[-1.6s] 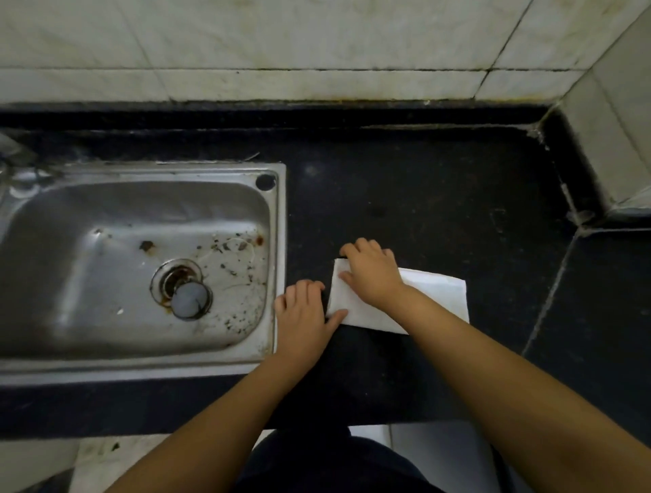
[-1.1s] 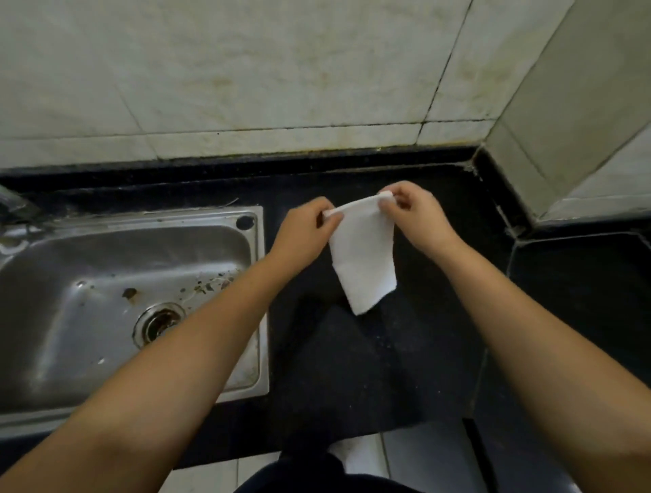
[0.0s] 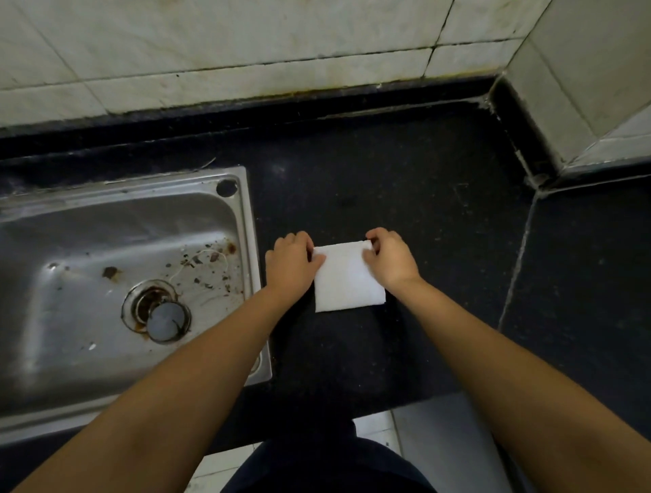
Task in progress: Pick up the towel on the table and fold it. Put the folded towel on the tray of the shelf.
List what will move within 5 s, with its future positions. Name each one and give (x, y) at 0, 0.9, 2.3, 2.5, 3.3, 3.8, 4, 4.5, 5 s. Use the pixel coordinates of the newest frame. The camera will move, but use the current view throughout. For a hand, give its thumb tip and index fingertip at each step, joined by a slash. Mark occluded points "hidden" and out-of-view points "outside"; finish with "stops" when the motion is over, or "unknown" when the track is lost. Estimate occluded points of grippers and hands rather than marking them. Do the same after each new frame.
white towel: (348, 275) (428, 334) hidden hidden hidden hidden hidden hidden hidden
left hand: (322, 250)/(312, 249) (389, 307)/(395, 301) unknown
right hand: (368, 247)/(368, 234) (457, 327)/(451, 311) unknown

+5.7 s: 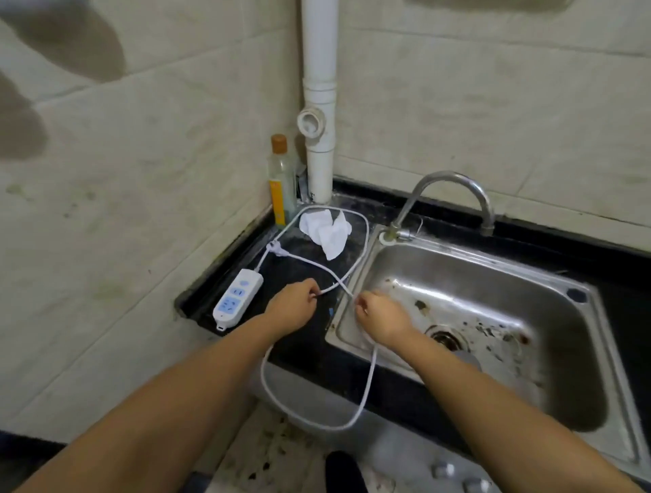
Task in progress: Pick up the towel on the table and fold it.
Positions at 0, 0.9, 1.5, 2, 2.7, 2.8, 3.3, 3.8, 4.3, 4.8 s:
white towel: (327, 231) (339, 228) (534, 322) outside outside outside outside outside outside outside
left hand: (312, 297)/(316, 294) (323, 227)/(316, 225) (497, 251)/(500, 263) outside outside outside outside outside outside outside
right hand: (356, 303)/(359, 307) (360, 223)/(361, 226) outside outside outside outside outside outside outside outside

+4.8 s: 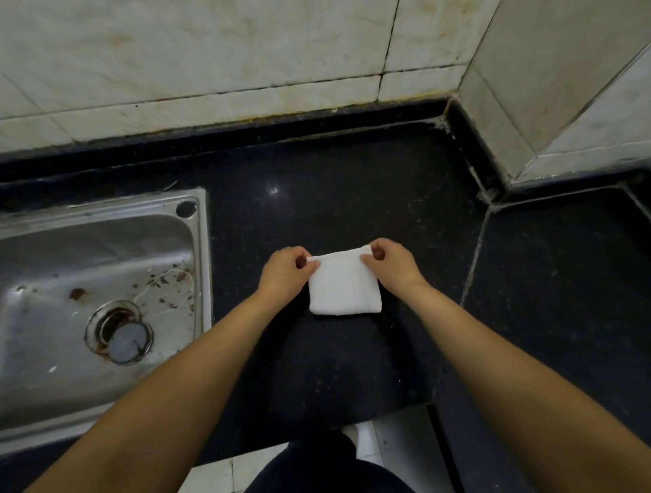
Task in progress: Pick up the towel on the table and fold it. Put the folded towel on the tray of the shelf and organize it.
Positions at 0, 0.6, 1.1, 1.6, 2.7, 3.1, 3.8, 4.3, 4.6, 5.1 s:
white towel: (344, 283) (342, 281) (341, 282) (411, 280) hidden hidden hidden hidden hidden hidden
left hand: (316, 261)/(312, 267) (317, 288)/(310, 301) (319, 271)/(303, 270) (378, 269)/(367, 250) unknown
right hand: (365, 253)/(365, 254) (367, 266)/(376, 263) (365, 268)/(376, 262) (440, 272)/(435, 262) unknown

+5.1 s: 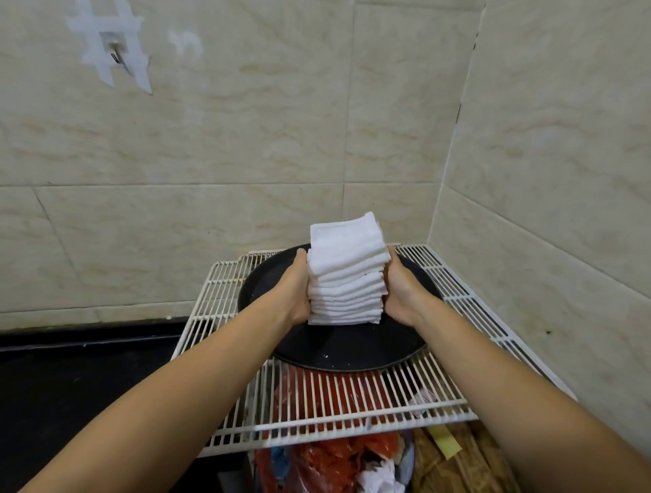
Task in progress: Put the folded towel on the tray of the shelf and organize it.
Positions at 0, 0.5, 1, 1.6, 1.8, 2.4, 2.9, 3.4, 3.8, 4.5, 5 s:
white towel: (346, 243) (346, 243) (346, 243) (346, 243) (346, 243) (346, 243) (346, 243) (346, 243) (338, 252) (331, 253) (331, 253)
left hand: (304, 250)/(340, 267) (292, 248)/(321, 276) (306, 247)/(340, 266) (324, 231)/(347, 257) (333, 224)/(349, 257) (342, 213)/(349, 250) (353, 221)/(349, 255) (308, 255)/(334, 271) (342, 241)/(353, 249) (296, 260)/(330, 284) (297, 253)/(327, 279)
right hand: (383, 243)/(353, 259) (393, 238)/(365, 253) (378, 222)/(348, 247) (379, 292)/(402, 305) (376, 287)/(406, 302) (374, 290)/(404, 300) (376, 282)/(408, 296) (384, 209)/(383, 229) (366, 224)/(345, 251) (385, 252)/(374, 264) (382, 250)/(373, 260)

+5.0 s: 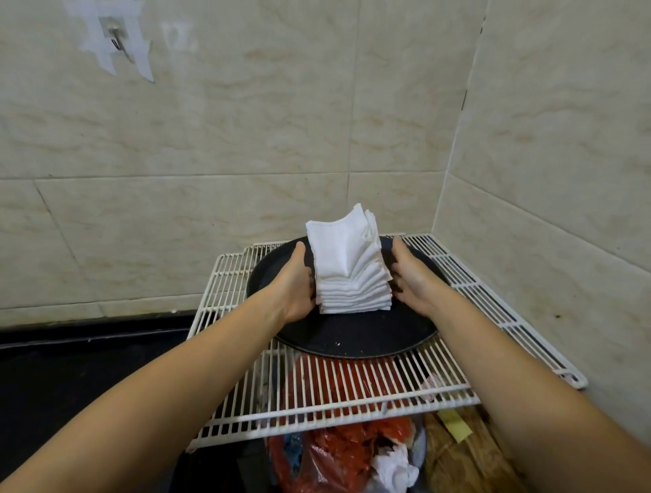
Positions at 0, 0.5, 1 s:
left hand: (306, 243)/(335, 268) (325, 233)/(340, 239) (309, 227)/(339, 239)
right hand: (392, 237)/(381, 249) (374, 230)/(374, 217) (366, 225)/(367, 215)

